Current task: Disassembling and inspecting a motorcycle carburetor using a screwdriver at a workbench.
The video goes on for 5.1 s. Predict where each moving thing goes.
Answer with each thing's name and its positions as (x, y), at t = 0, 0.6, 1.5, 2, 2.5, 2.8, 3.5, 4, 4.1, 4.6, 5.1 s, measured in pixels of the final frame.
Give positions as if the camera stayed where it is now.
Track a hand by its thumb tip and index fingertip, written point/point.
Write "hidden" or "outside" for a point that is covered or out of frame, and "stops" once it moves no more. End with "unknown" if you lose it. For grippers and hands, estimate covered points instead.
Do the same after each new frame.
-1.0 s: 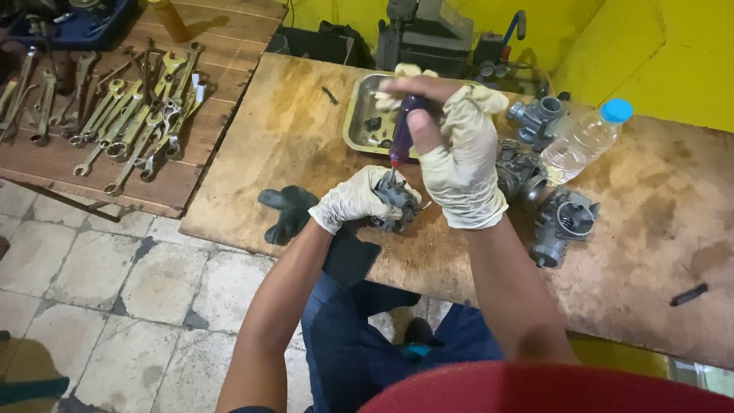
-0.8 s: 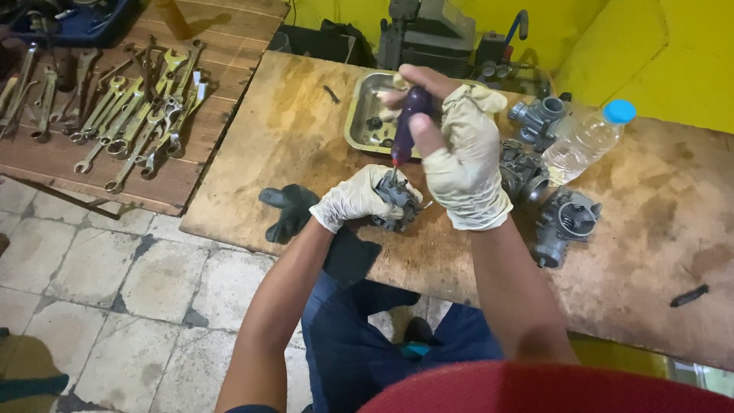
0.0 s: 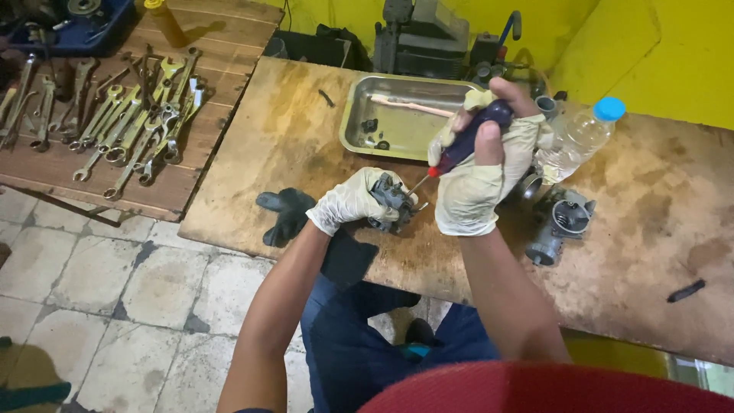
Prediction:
purple-handled screwdriver: (452, 154) (443, 155) (437, 152) (419, 162) (427, 162) (418, 160) (434, 152) (430, 158) (434, 159) (429, 190) (418, 189)
right hand: (487, 124)/(495, 91) (472, 126)/(476, 92) (460, 115)/(425, 125) (398, 141)/(406, 120) (411, 137)/(414, 113) (411, 134)/(416, 106) (414, 153)/(454, 103) (447, 152)/(436, 103) (456, 141)/(450, 104) (401, 194)/(414, 192) (401, 196)/(408, 191)

